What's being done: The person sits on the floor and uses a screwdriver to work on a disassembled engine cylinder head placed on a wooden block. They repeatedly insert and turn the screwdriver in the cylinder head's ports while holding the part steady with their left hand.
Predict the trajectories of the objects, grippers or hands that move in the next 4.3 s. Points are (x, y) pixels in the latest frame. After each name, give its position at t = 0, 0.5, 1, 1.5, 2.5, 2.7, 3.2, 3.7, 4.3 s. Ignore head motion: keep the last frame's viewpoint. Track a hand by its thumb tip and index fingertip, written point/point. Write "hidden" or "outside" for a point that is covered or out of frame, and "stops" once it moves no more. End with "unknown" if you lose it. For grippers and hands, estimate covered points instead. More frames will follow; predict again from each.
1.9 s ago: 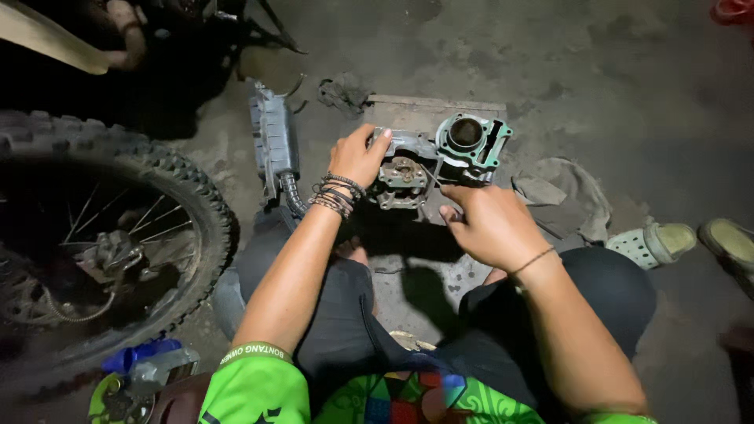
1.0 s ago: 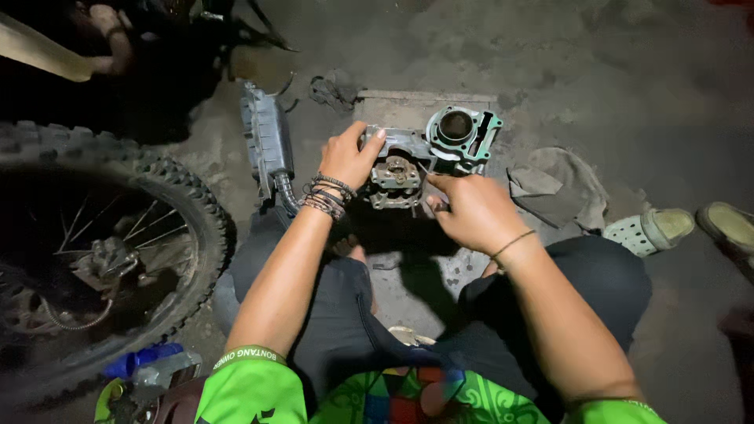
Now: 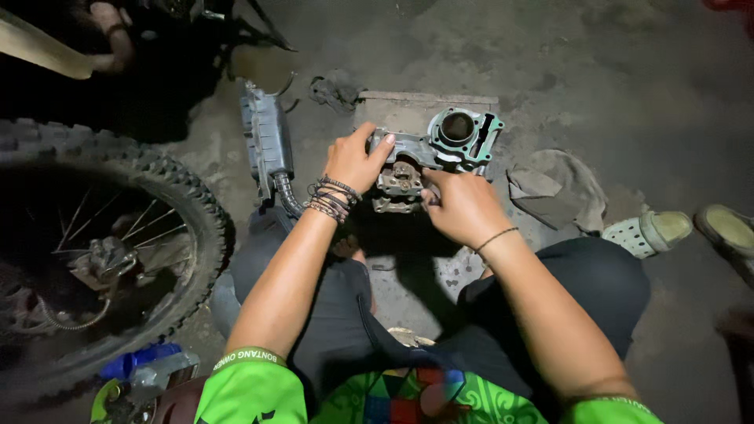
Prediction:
screwdriver: (424, 179) (424, 184) (429, 185) (427, 191) (425, 185) (426, 187) (428, 189) (433, 196) (433, 211)
right hand: (428, 194)/(424, 180) (432, 206)/(427, 188) (441, 212)/(432, 195) (441, 213)/(432, 197) (431, 214)/(432, 194) (435, 219)/(434, 201) (439, 218)/(434, 201) (441, 227)/(443, 211) (448, 243)/(452, 238)

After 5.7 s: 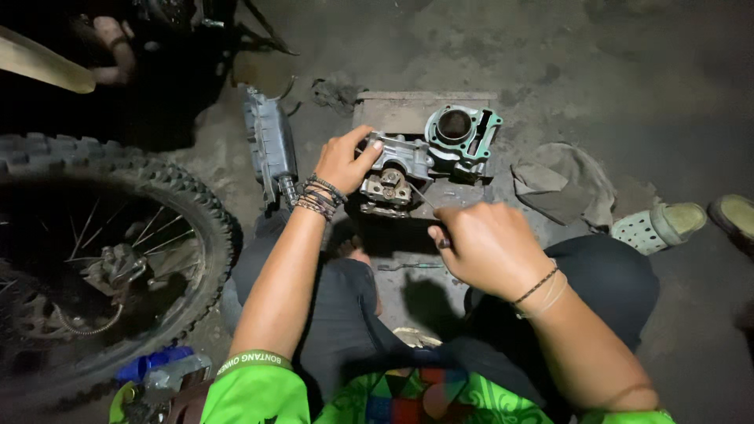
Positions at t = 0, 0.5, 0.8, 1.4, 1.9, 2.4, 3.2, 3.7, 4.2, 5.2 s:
screwdriver: (430, 206) (424, 201) (424, 194) (428, 195) (433, 201) (428, 191) (432, 203) (433, 195) stops
right hand: (440, 236)/(451, 235) (436, 232)/(436, 219) (428, 224)/(430, 205) (433, 223)/(437, 212) (445, 230)/(453, 227) (433, 220)/(439, 207) (445, 229)/(452, 227) (441, 221)/(444, 213) (439, 218)/(441, 202) (447, 214)/(447, 201)

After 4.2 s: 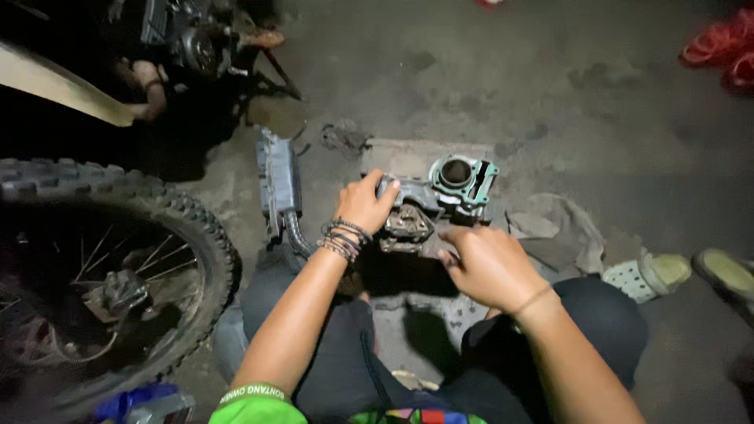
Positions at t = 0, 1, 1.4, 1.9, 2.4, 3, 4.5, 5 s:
metal engine cylinder head: (408, 216) (409, 216) (407, 215) (408, 212) (409, 214) (408, 216) (394, 211) (394, 209)
left hand: (398, 184)/(385, 181) (399, 185)/(386, 183) (398, 182)/(386, 178) (398, 181)/(384, 179) (399, 183)/(386, 182) (399, 182)/(386, 178) (387, 174)/(377, 171) (384, 172)/(377, 173)
right hand: (445, 257)/(446, 242) (452, 254)/(451, 242) (443, 255)/(446, 245) (444, 247)/(440, 229) (448, 258)/(444, 243) (442, 256)/(439, 233) (450, 239)/(437, 230) (457, 241)/(439, 227)

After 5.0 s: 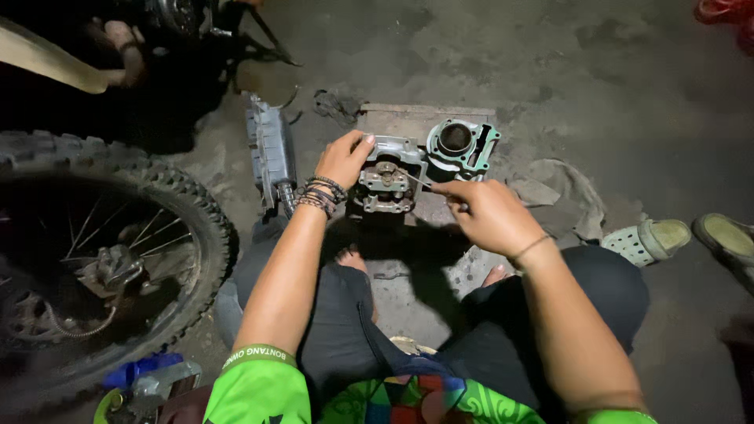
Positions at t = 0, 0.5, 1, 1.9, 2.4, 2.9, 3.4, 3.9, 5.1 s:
screwdriver: (426, 186) (418, 185) (426, 189) (414, 135) (397, 149) (405, 154) (408, 153) (413, 160) (410, 162)
left hand: (377, 137)/(369, 138) (383, 144)/(372, 137) (379, 142)/(370, 139) (386, 149)/(376, 143) (389, 149)/(378, 142) (390, 151)/(379, 142) (390, 149)/(379, 141) (388, 148)/(379, 145) (379, 143)/(372, 145)
right hand: (453, 207)/(435, 194) (442, 208)/(421, 192) (450, 215)/(432, 198) (403, 185)/(407, 155) (400, 189)/(403, 180) (404, 191)/(409, 184) (399, 189)/(416, 186) (411, 196)/(412, 188) (400, 191)/(403, 183)

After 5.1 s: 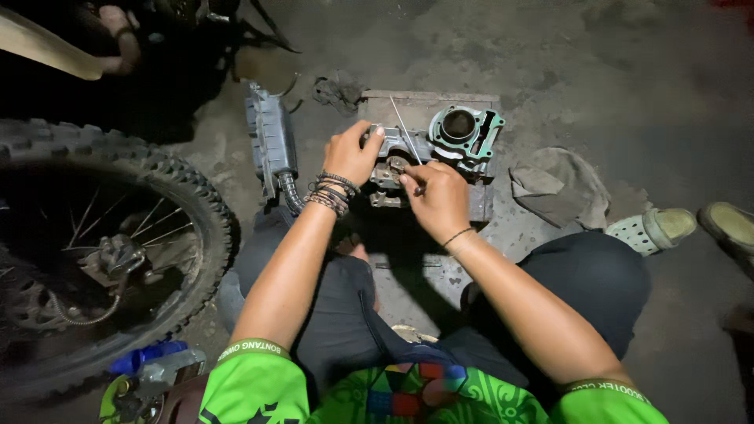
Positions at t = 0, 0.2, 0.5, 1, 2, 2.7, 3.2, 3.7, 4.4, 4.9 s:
screwdriver: (413, 150) (428, 135) (455, 169) (447, 182) (451, 188) (453, 195) (448, 181) (450, 194) (457, 184) (448, 184)
metal engine cylinder head: (392, 168) (392, 164) (392, 164) (398, 168) (402, 170) stops
left hand: (382, 130)/(375, 132) (376, 126)/(373, 130) (374, 127)/(373, 133) (382, 133)/(376, 131) (391, 135)/(381, 133) stops
right hand: (403, 180)/(406, 172) (433, 167)/(421, 152) (473, 186)/(464, 174) (469, 202)/(459, 192) (473, 208)/(467, 201) (473, 218)/(472, 217) (467, 205)/(466, 202) (471, 222)/(472, 218) (487, 208)/(474, 198) (478, 210)/(464, 195)

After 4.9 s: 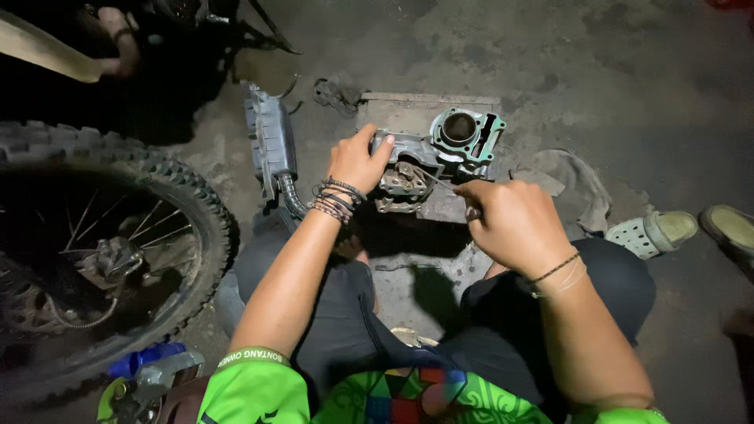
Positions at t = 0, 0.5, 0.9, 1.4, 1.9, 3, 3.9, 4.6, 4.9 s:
screwdriver: (450, 187) (442, 189) (441, 187) (436, 194) (431, 191) (427, 194) stops
metal engine cylinder head: (404, 174) (396, 171) stops
left hand: (395, 140)/(381, 141) (383, 135)/(376, 127) stops
right hand: (480, 214)/(466, 199) (465, 215)/(460, 209) (462, 215)/(465, 211) (455, 220)/(459, 217) (455, 223)/(453, 220) (448, 225)/(445, 224) (455, 232)/(454, 226) (447, 228)/(447, 223) (448, 229)/(446, 227)

